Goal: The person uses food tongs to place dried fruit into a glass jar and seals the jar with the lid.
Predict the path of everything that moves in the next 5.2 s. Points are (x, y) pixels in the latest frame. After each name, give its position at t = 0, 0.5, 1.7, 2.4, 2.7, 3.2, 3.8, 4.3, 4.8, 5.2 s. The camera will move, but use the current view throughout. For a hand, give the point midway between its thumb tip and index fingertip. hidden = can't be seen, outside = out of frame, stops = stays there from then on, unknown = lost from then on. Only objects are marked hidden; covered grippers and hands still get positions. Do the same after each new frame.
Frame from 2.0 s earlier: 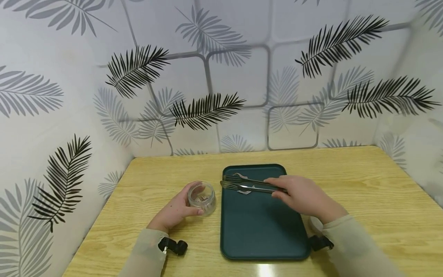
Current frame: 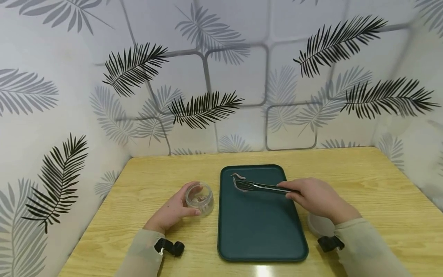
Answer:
metal food tongs: (269, 188) (259, 187) (232, 187) (237, 184) (245, 180) (258, 176) (263, 178) (263, 177) (248, 178) (237, 183)
curved dried fruit strip: (237, 187) (226, 184) (198, 187) hidden hidden hidden hidden hidden hidden hidden
wavy dried fruit strip: (237, 175) (237, 175) (237, 175) (237, 175) (237, 175) (237, 175) (236, 175) (231, 172) (215, 174) (202, 181)
right hand: (278, 186) (270, 185) (246, 185) (249, 183) (256, 180) (265, 177) (268, 178) (270, 178) (260, 179) (250, 183)

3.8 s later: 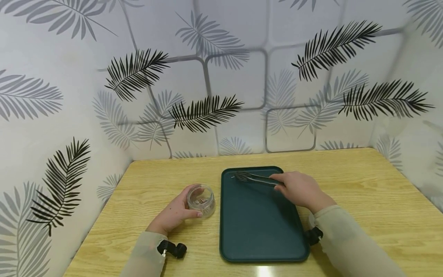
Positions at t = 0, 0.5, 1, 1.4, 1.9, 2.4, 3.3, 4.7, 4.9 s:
metal food tongs: (264, 180) (264, 179) (250, 181) (239, 185) (234, 187) (237, 186) (285, 175) (343, 189) (344, 189)
wavy dried fruit strip: (237, 177) (233, 174) (217, 177) (204, 184) (201, 187) hidden hidden hidden hidden
right hand: (269, 180) (271, 180) (261, 181) (252, 185) (247, 186) (250, 185) (291, 177) (340, 193) (339, 195)

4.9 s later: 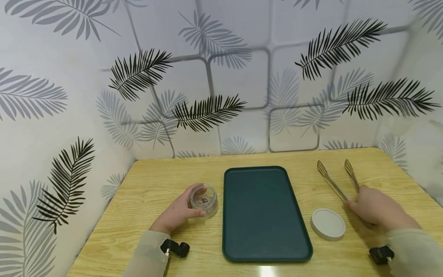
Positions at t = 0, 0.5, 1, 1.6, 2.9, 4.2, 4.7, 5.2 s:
round white jar lid: (328, 224) (328, 224) (328, 224) (322, 220) (260, 191) (213, 199) (212, 199) (212, 196)
right hand: (343, 195) (327, 197) (316, 215) (306, 215) (250, 186) (210, 193) (208, 193) (208, 187)

